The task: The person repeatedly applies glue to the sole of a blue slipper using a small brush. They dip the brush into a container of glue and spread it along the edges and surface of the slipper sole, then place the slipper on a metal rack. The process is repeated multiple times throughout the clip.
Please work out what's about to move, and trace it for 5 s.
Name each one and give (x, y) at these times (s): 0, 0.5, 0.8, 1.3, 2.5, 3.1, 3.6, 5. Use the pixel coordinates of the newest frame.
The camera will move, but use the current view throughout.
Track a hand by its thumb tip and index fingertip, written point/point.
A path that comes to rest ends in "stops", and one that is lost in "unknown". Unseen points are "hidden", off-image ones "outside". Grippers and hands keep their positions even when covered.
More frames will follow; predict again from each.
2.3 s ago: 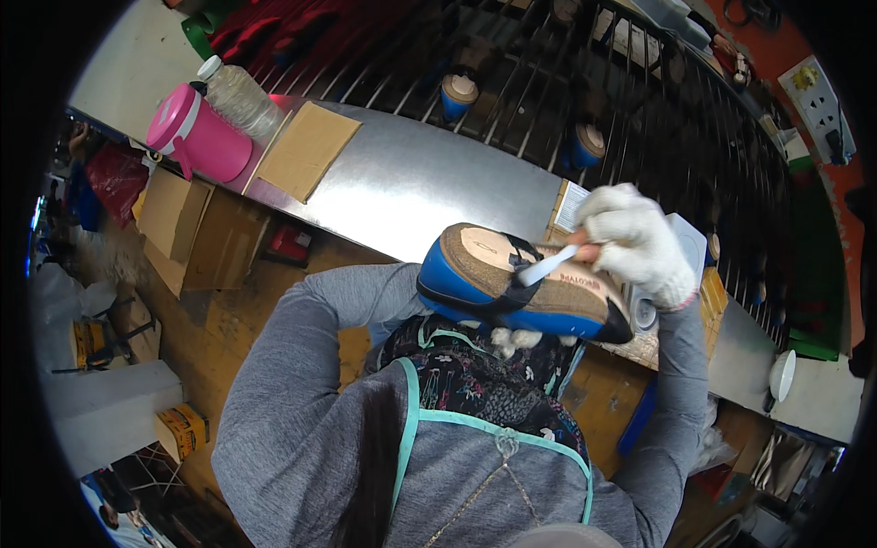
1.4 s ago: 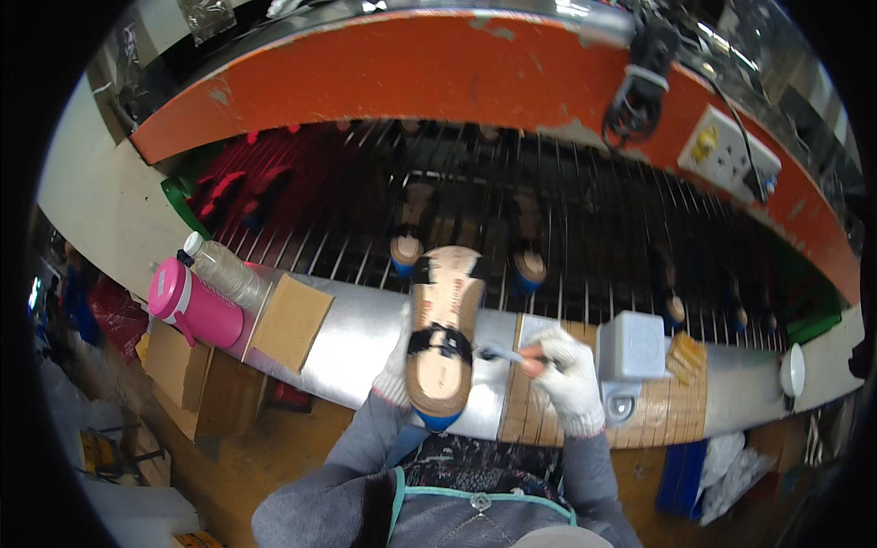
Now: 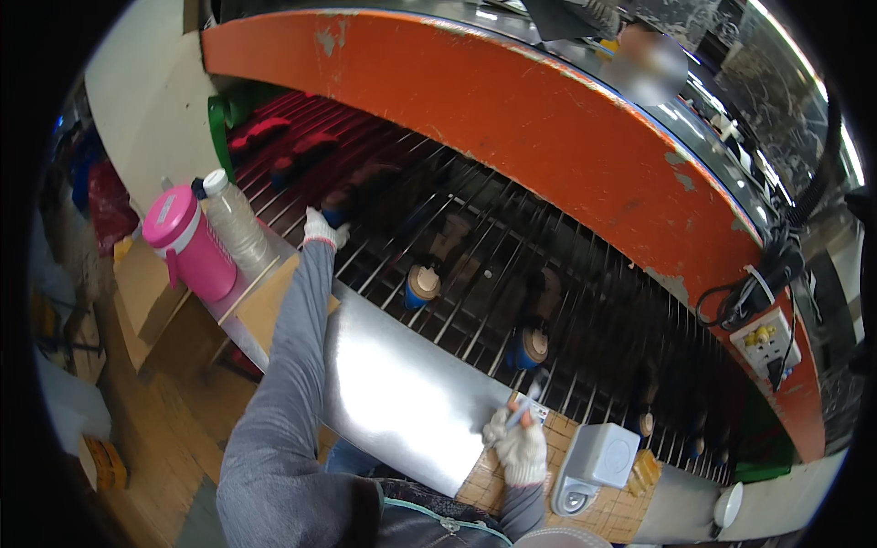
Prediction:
black-strapped sandal on blue last: (436, 262) (439, 251) (446, 290) (448, 449) (400, 404) (518, 437) (507, 436) (506, 438)
small white glue brush: (525, 404) (434, 249) (483, 270) (550, 463) (568, 514) (578, 472) (583, 425) (595, 435)
left hand: (307, 202)/(324, 212) (378, 287)/(372, 273) (373, 278)/(368, 269) (434, 476)/(464, 445) (425, 434)/(423, 390) (522, 443)/(528, 442) (503, 448)/(512, 454) (506, 437)/(520, 448)
right hand: (528, 407)/(511, 407) (403, 265)/(437, 265) (460, 284)/(460, 282) (520, 492)/(534, 466) (573, 525)/(565, 528) (576, 490)/(593, 481) (580, 448)/(593, 439) (601, 457)/(614, 450)

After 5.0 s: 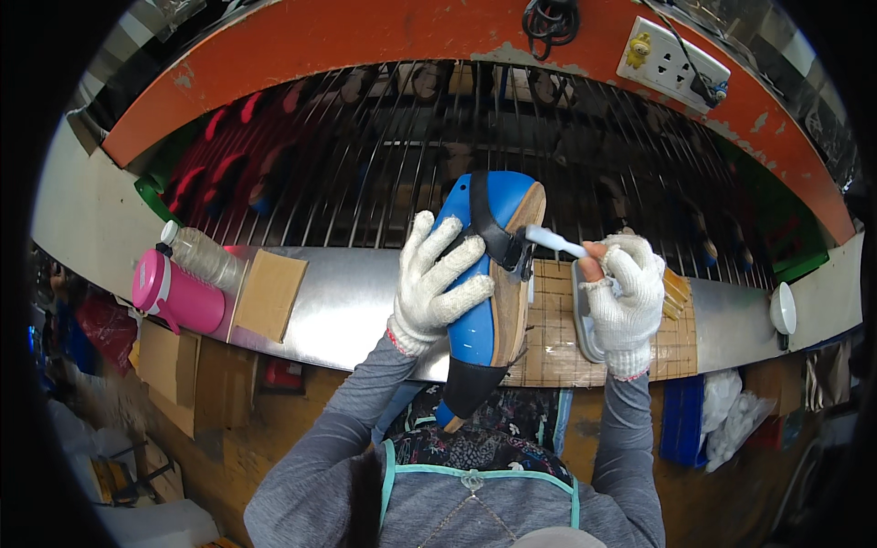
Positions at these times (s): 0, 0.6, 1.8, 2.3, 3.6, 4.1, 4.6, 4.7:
black-strapped sandal on blue last: (488, 295) (485, 296) (481, 286) (481, 288) (478, 269) (456, 253) stops
small white glue brush: (559, 244) (548, 270) (534, 285) (533, 273) (533, 330) (521, 325) (519, 284) (517, 288)
left hand: (482, 289)/(488, 287) (477, 290)/(485, 289) (476, 282)/(481, 279) (474, 283)/(483, 282) (481, 260)/(471, 241) (467, 248)/(430, 216) (451, 242)/(437, 220) (451, 240)/(437, 218)
right hand: (579, 264)/(588, 251) (576, 283)/(579, 264) (553, 314)/(560, 303) (553, 297)/(563, 281) (544, 335)/(552, 322) (526, 344)/(524, 337) (528, 309)/(537, 299) (529, 312)/(539, 301)

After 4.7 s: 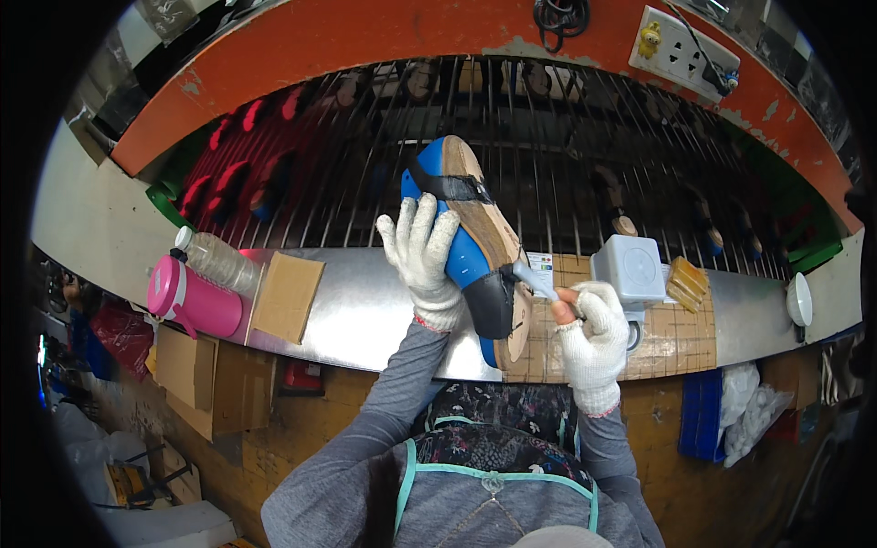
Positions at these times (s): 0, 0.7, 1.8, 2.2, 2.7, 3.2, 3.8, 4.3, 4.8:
black-strapped sandal on blue last: (476, 249) (495, 275) (505, 267) (504, 262) (507, 256) (505, 254) (540, 268) (545, 283) (551, 324)
small white glue brush: (539, 284) (635, 348) (555, 303) (554, 314) (556, 339) (559, 311) (569, 285) (568, 277) (582, 314)
left hand: (470, 236)/(456, 215) (492, 260)/(473, 230) (508, 254)/(492, 227) (510, 255)/(487, 223) (503, 250)/(491, 217) (494, 246)/(489, 214) (523, 253)/(519, 228) (532, 359)/(545, 301) (532, 396)/(559, 352)
right hand: (551, 307)/(561, 296) (645, 368)/(650, 372) (566, 325)/(568, 316) (563, 332)/(571, 319) (561, 359)/(559, 354) (567, 331)/(575, 320) (572, 303)/(579, 285) (574, 291)/(580, 272) (587, 321)/(593, 304)

